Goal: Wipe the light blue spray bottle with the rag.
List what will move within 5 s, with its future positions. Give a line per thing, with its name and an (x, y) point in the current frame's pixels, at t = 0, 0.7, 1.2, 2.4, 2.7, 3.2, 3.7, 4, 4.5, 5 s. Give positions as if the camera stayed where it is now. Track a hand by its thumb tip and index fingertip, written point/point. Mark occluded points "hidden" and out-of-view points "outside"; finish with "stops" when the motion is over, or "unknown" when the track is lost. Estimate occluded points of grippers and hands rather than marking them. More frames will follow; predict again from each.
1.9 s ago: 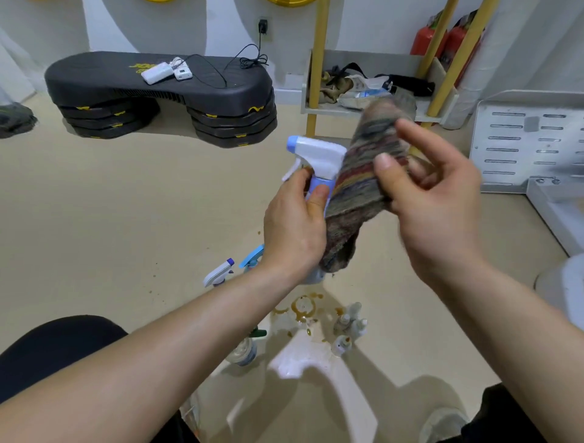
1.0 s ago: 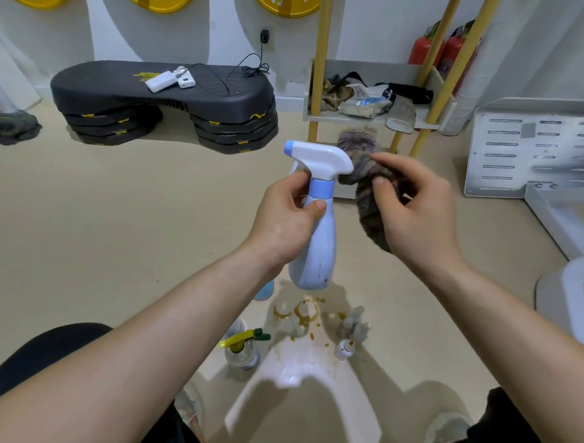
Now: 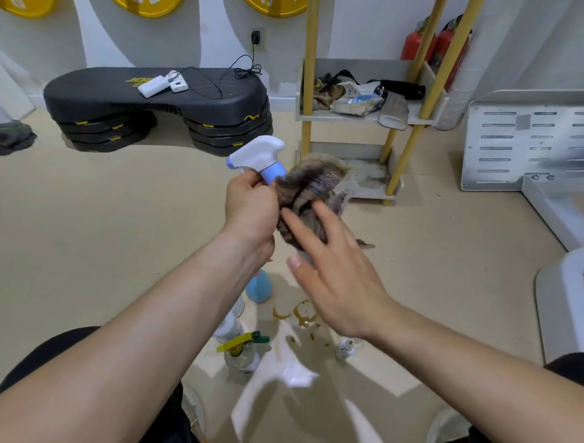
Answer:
light blue spray bottle: (276, 176) (270, 181) (275, 201) (304, 207) (299, 214) (288, 197) (312, 224) (300, 214) (315, 228) (298, 203)
striped brown rag: (310, 194) (302, 213) (303, 233) (330, 225) (337, 250) (322, 186) (323, 181) (329, 209) (336, 201) (342, 236)
left hand: (284, 192)/(287, 187) (269, 192)/(273, 182) (252, 190)/(246, 175) (291, 169)/(289, 177) (293, 166)/(299, 186) (272, 152)/(292, 174) (288, 150)/(325, 172) (278, 154)/(319, 188) (322, 158)/(332, 196) (297, 143)/(307, 182)
right hand: (291, 254)/(287, 206) (296, 254)/(287, 223) (312, 263)/(295, 250) (306, 240)/(320, 187) (320, 209)/(301, 204) (313, 225)/(312, 175) (318, 204)/(304, 170) (314, 223)/(311, 177) (319, 209)/(308, 205) (296, 248)/(315, 208)

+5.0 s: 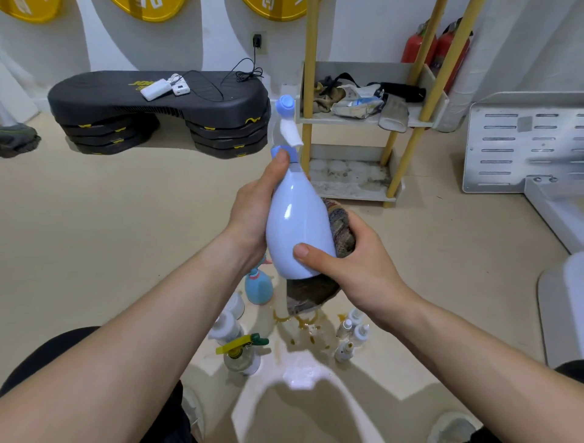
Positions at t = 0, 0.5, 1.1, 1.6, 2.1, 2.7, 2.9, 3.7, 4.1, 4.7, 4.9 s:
light blue spray bottle: (296, 206) (307, 217) (291, 206) (303, 205) (292, 204) (340, 216) (347, 219) (333, 247) (348, 224) (345, 207) (342, 219)
striped brown rag: (339, 239) (323, 201) (321, 220) (320, 191) (313, 196) (324, 189) (329, 191) (299, 224) (328, 188) (366, 206) (310, 206)
left hand: (294, 147)/(305, 184) (295, 162)/(305, 199) (251, 164)/(275, 201) (306, 164)/(312, 183) (277, 160)/(307, 186) (280, 174)/(307, 189) (252, 171)/(292, 182) (300, 200)/(304, 201) (334, 220)/(340, 239) (348, 255)/(331, 202) (330, 221)/(328, 225)
right hand: (293, 251)/(312, 211) (324, 200)/(304, 190) (306, 240)/(324, 185) (323, 188)/(317, 163) (307, 212)/(316, 172) (352, 184)/(340, 188) (359, 182)/(345, 189) (329, 202)/(327, 216) (356, 181)/(345, 190) (324, 207)/(343, 193) (343, 204)/(343, 202)

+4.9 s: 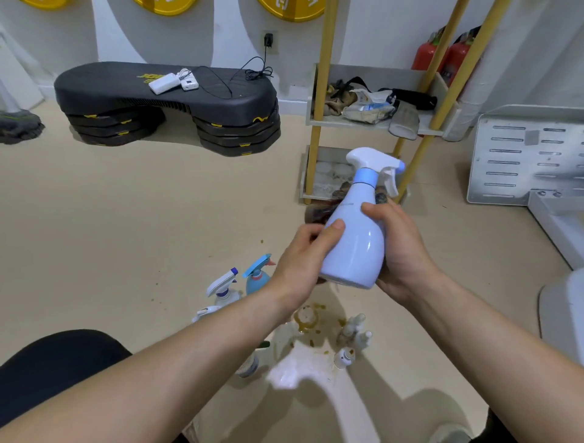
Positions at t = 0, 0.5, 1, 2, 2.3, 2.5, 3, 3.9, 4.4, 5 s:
light blue spray bottle: (357, 225) (323, 204) (341, 208) (279, 177) (282, 173) (310, 206) (304, 217) (211, 230) (222, 263) (227, 269)
striped brown rag: (324, 210) (370, 189) (366, 236) (328, 213) (338, 217) (350, 183) (329, 258) (280, 280) (285, 293) (298, 307)
left hand: (345, 227)/(341, 230) (342, 219)/(313, 207) (304, 185)/(308, 223) (276, 164)/(309, 173) (277, 159)/(312, 166) (325, 185)/(351, 193) (310, 190)/(307, 208) (196, 187)/(190, 185) (213, 246)/(215, 242) (222, 259)/(217, 248)
right hand: (358, 210)/(358, 208) (339, 234)/(350, 189) (330, 230)/(342, 203) (316, 250)/(327, 192) (323, 241)/(332, 186) (328, 226)/(333, 171) (293, 276)/(312, 227) (282, 259)/(280, 251) (288, 275)/(286, 269) (299, 290)/(295, 284)

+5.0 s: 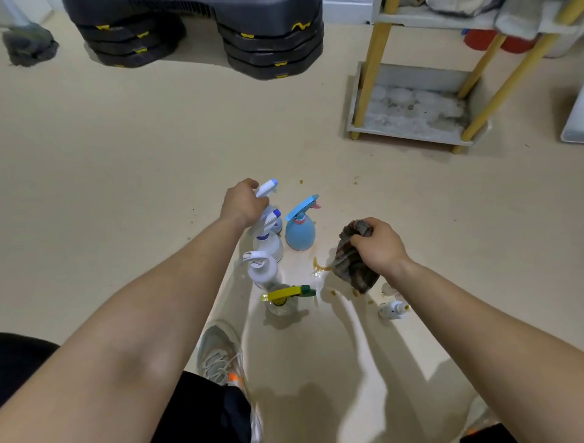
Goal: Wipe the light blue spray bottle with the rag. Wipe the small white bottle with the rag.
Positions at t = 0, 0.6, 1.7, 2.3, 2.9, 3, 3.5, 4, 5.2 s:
light blue spray bottle: (268, 210) (283, 222) stops
striped brown rag: (353, 258) (484, 299) (462, 359) (514, 105) (505, 167) (525, 126) (480, 136) (454, 91) (449, 209)
small white bottle: (393, 311) (393, 311) (398, 320) (435, 234) (433, 153) (436, 145) (436, 115) (389, 89) (429, 129)
left hand: (263, 199)/(256, 186) (387, 291)/(388, 283) (411, 316)/(402, 306) (472, 202)/(486, 178) (440, 94)/(437, 98) (444, 90)/(434, 96) (431, 57)/(430, 74) (414, 85)/(423, 106) (416, 57)/(424, 81)
right hand: (356, 239)/(350, 232) (493, 262)/(478, 265) (454, 322)/(449, 334) (512, 188)/(479, 110) (515, 99)/(484, 107) (553, 62)/(549, 24) (491, 92)/(450, 114) (431, 173)/(460, 92) (468, 134)/(417, 143)

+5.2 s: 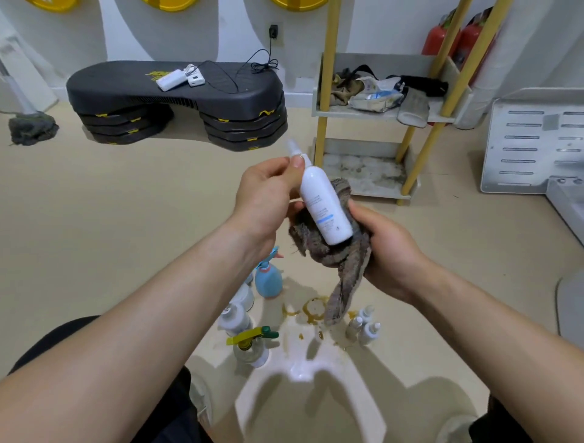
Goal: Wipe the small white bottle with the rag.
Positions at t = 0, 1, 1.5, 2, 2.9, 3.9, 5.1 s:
striped brown rag: (342, 251) (365, 221) (383, 197) (385, 186) (387, 192) (360, 178) (359, 266)
small white bottle: (323, 200) (349, 196) (360, 197) (355, 203) (355, 200) (344, 203) (351, 230)
left hand: (302, 161)/(310, 174) (348, 218)/(338, 195) (348, 222)/(349, 196) (322, 193)/(348, 218) (326, 196)/(358, 232) (337, 183)/(348, 189) (324, 189)/(324, 199)
right hand: (343, 203)/(318, 209) (364, 189)/(349, 184) (386, 176)/(376, 162) (386, 165)/(375, 153) (387, 162)/(376, 158) (353, 175)/(337, 174) (348, 208)/(326, 232)

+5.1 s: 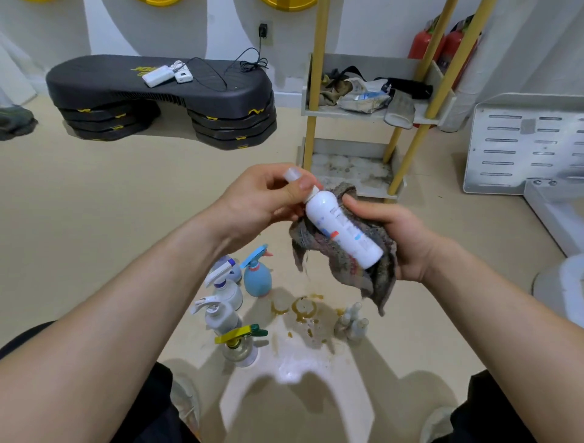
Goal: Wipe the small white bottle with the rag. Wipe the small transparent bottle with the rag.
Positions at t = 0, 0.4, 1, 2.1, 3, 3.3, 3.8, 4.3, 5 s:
striped brown rag: (347, 260) (344, 229) (356, 249) (352, 259) (307, 297) (300, 308) (296, 310) (321, 275) (414, 319)
small white bottle: (339, 226) (312, 221) (336, 242) (332, 243) (259, 295) (257, 309) (260, 315) stops
left hand: (313, 185)/(313, 196) (311, 197)/(303, 207) (312, 203)/(307, 207) (303, 221)/(307, 215) (257, 282)/(262, 274) (253, 290)/(253, 285) (254, 300)/(256, 292) (294, 285)/(284, 284) (349, 323)/(344, 314)
right hand: (336, 204)/(314, 227) (316, 231)/(315, 226) (322, 219)/(311, 242) (325, 217)/(315, 252) (324, 287)/(322, 280) (316, 302)/(315, 299) (315, 309)/(309, 310) (351, 271)/(339, 262) (434, 317)/(421, 304)

